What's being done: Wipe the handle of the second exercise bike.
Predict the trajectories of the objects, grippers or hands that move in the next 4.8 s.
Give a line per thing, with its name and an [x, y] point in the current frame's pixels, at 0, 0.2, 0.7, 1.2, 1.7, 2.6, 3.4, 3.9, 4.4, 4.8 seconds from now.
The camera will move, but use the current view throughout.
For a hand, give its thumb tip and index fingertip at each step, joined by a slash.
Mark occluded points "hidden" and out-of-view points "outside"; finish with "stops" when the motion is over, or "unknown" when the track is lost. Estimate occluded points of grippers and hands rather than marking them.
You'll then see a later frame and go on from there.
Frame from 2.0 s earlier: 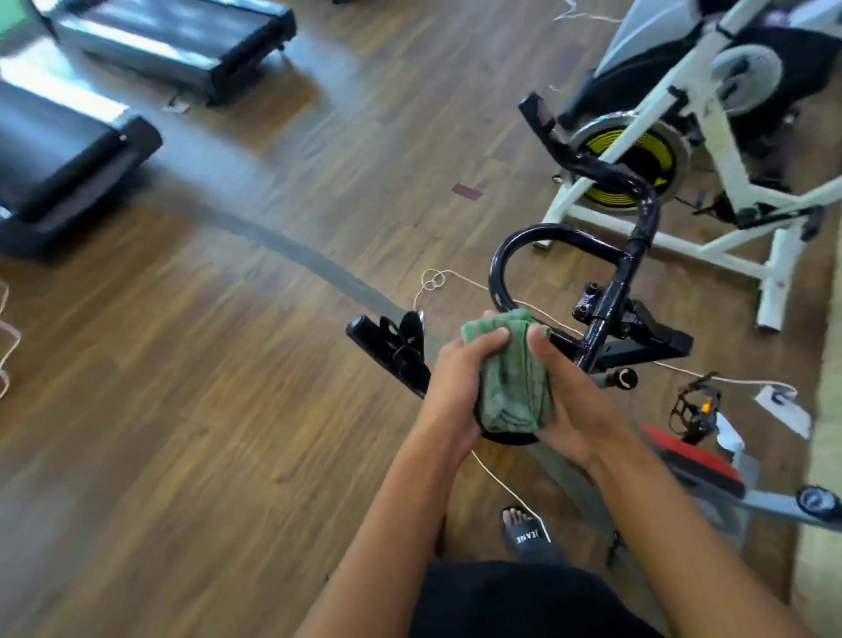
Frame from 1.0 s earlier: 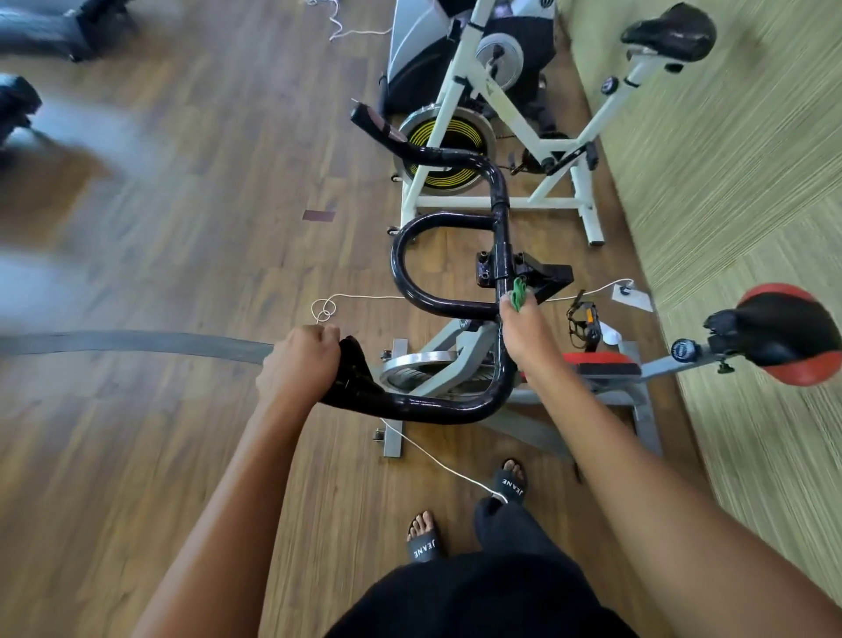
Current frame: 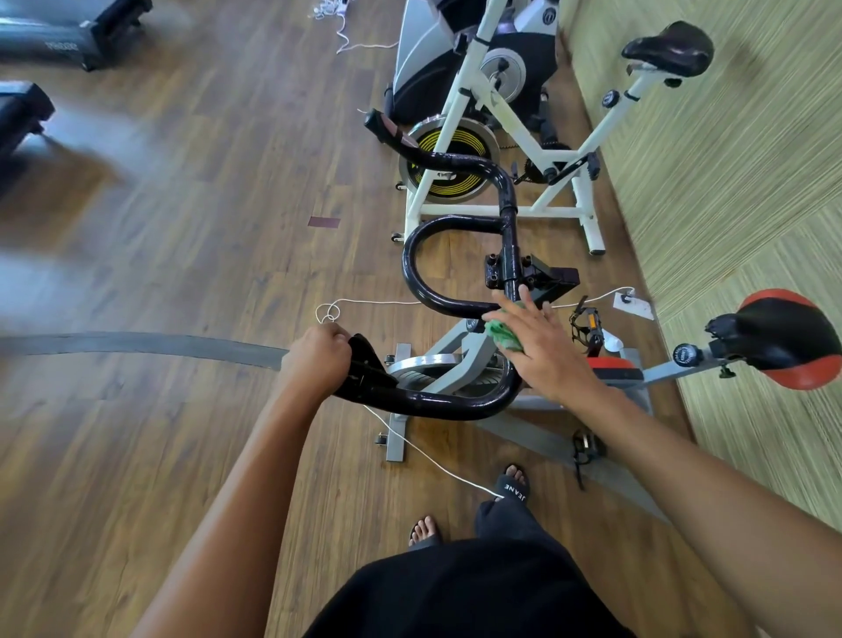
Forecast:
green checked cloth: [505, 335] [503, 371] [419, 405] [441, 389] [347, 348] [339, 354] [387, 380] [490, 345] [519, 285] [489, 305]
black bottle holder: [366, 359] [366, 359] [360, 362] [344, 403] [353, 412] stops
left hand: [332, 338]/[349, 340] [334, 337]/[352, 341] [393, 354]/[379, 353] [384, 379]/[366, 396] [308, 307]/[329, 313] [284, 304]/[319, 310] [288, 302]/[319, 309] [392, 277]/[388, 275] [412, 246]/[397, 244] [418, 230]/[397, 235]
right hand: [501, 348]/[486, 316] [501, 382]/[486, 347] [407, 418]/[400, 367] [426, 388]/[428, 367] [327, 354]/[316, 360] [334, 350]/[319, 363] [379, 378]/[382, 382] [495, 342]/[484, 327] [514, 306]/[519, 263] [475, 310]/[494, 275]

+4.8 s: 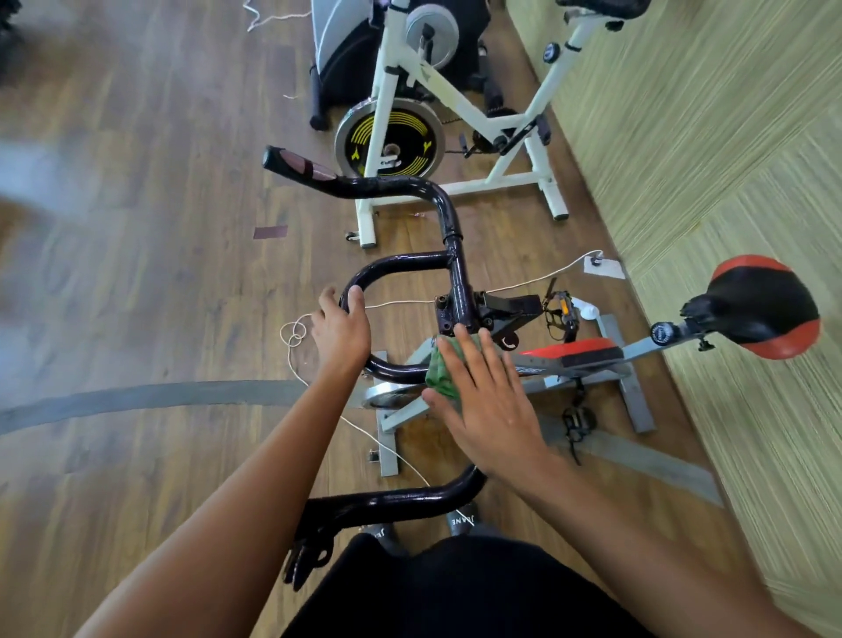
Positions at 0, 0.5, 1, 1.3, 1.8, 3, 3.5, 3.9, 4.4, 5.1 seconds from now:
green checked cloth: [445, 371] [446, 346] [470, 363] [479, 344] [454, 332] [440, 362] [408, 360] [415, 353] [348, 356] [350, 318]
left hand: [350, 287]/[331, 290] [358, 295]/[339, 282] [461, 343]/[439, 339] [473, 318]/[470, 307] [413, 281]/[417, 287] [355, 265]/[371, 285] [339, 271]/[371, 285] [342, 286]/[357, 288] [332, 273]/[356, 287] [303, 265]/[344, 294]
right hand: [429, 384]/[446, 330] [437, 358]/[439, 322] [477, 356]/[483, 326] [462, 372]/[479, 304] [464, 363]/[457, 309] [436, 380]/[434, 338] [407, 378]/[389, 343] [394, 391]/[370, 345] [351, 361]/[345, 316] [341, 311]/[338, 260]

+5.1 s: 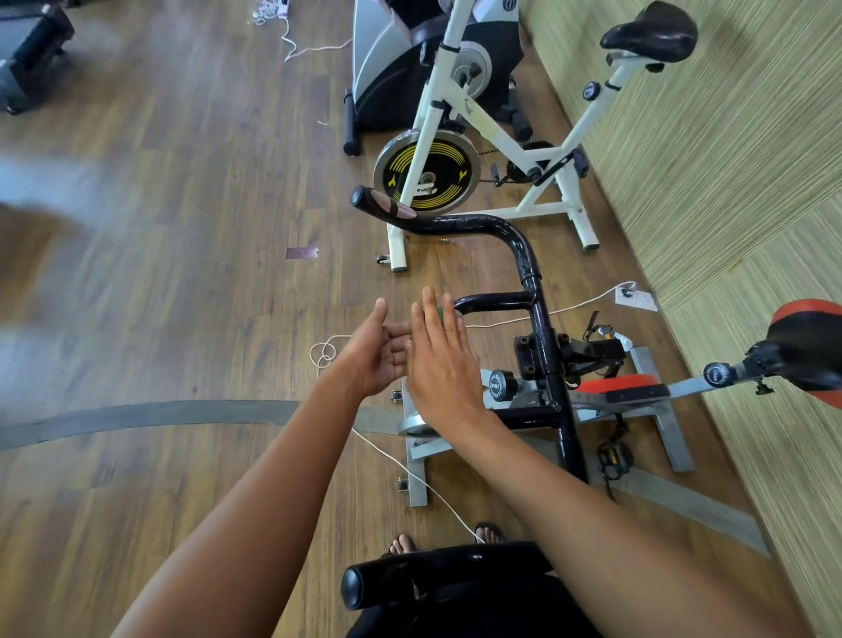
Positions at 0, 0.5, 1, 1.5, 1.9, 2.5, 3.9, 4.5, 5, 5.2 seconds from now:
green checked cloth: [433, 358] [433, 331] [469, 313] [473, 306] [460, 300] [467, 301] [474, 307] [484, 310] [492, 303] [468, 304]
left hand: [386, 302]/[428, 333] [412, 325]/[428, 336] [420, 309]/[454, 340] [417, 305]/[450, 337] [417, 299]/[443, 334] [419, 305]/[449, 338] [420, 305]/[437, 333] [419, 310]/[434, 332] [417, 301]/[435, 328] [407, 306]/[421, 320]
right hand: [423, 350]/[423, 299] [440, 297]/[449, 265] [473, 301]/[473, 282] [480, 303]/[484, 286] [471, 296]/[469, 291] [476, 295]/[473, 297] [472, 334]/[481, 281] [494, 326]/[492, 291] [501, 334]/[480, 275] [502, 334]/[463, 279]

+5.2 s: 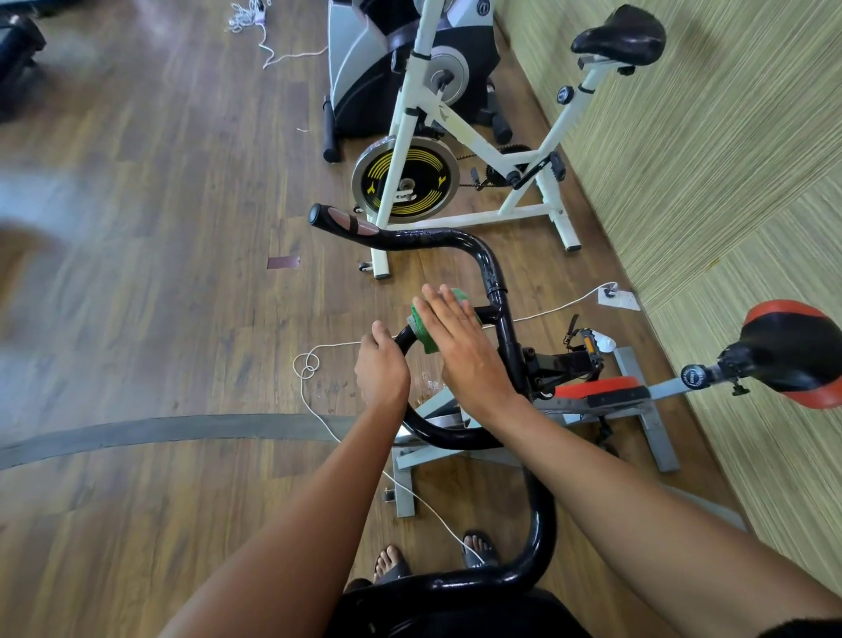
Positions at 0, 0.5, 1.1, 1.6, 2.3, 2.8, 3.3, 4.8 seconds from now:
green checked cloth: [432, 321] [398, 350] [382, 360] [383, 392] [400, 393] [450, 319] [501, 289] [419, 241]
left hand: [370, 324]/[387, 336] [345, 374]/[379, 379] [365, 421]/[397, 405] [351, 427]/[381, 391] [374, 368]/[387, 359] [420, 292]/[436, 284] [491, 265]/[479, 258] [399, 279]/[400, 326]
right hand: [468, 350]/[425, 295] [427, 359]/[375, 334] [405, 391]/[365, 376] [417, 404]/[371, 408] [403, 407]/[356, 347] [468, 306]/[451, 303] [507, 284]/[518, 253] [447, 259]/[407, 221]

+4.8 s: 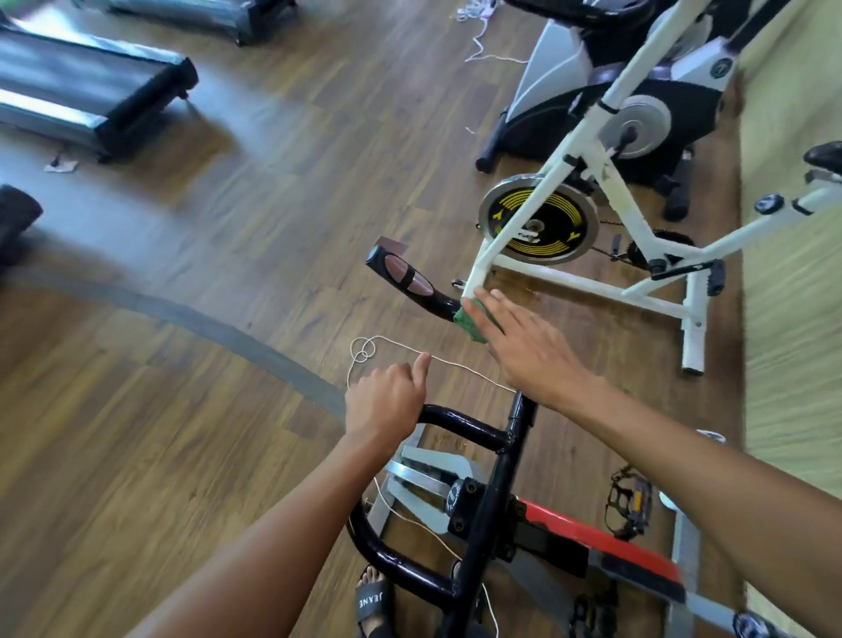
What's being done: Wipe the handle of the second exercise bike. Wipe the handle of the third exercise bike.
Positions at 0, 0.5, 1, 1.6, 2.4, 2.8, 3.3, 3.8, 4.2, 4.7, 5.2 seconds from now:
green checked cloth: [474, 320] [433, 310] [383, 267] [387, 268] [523, 393] [518, 408] [513, 425] [552, 455] [384, 481] [234, 412] [349, 377]
left hand: [427, 353]/[406, 399] [426, 350]/[403, 397] [424, 349]/[402, 397] [424, 349]/[402, 397] [430, 351]/[413, 396] [432, 352]/[419, 386] [429, 355]/[415, 384] [428, 352]/[417, 388] [385, 368]/[392, 398] [281, 331]/[280, 362] [379, 348]/[393, 356]
right hand: [495, 350]/[470, 296] [453, 329]/[428, 280] [411, 297]/[377, 256] [423, 295]/[372, 262] [502, 407]/[537, 360] [499, 419]/[531, 375] [496, 436]/[526, 393] [533, 454]/[575, 417] [379, 469]/[382, 439] [251, 399]/[247, 376] [353, 362]/[373, 348]

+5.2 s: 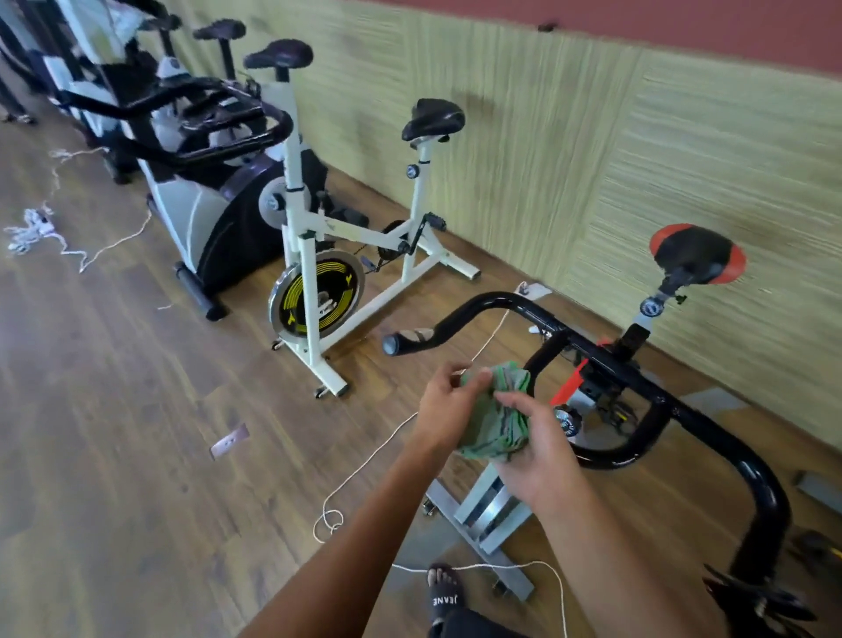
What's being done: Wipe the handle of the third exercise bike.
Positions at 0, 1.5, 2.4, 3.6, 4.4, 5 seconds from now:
green checked cloth: [495, 412] [545, 350] [534, 379] [537, 415] [563, 442] [604, 459]
left hand: [489, 367]/[485, 372] [543, 360]/[548, 331] [542, 389]/[557, 379] [546, 452]/[564, 422] [586, 475]/[602, 437] [576, 459]/[605, 442]
right hand: [491, 395]/[477, 381] [558, 383]/[554, 382] [590, 429]/[613, 424] [589, 490]/[614, 470] [632, 456]/[635, 461] [606, 502]/[604, 473]

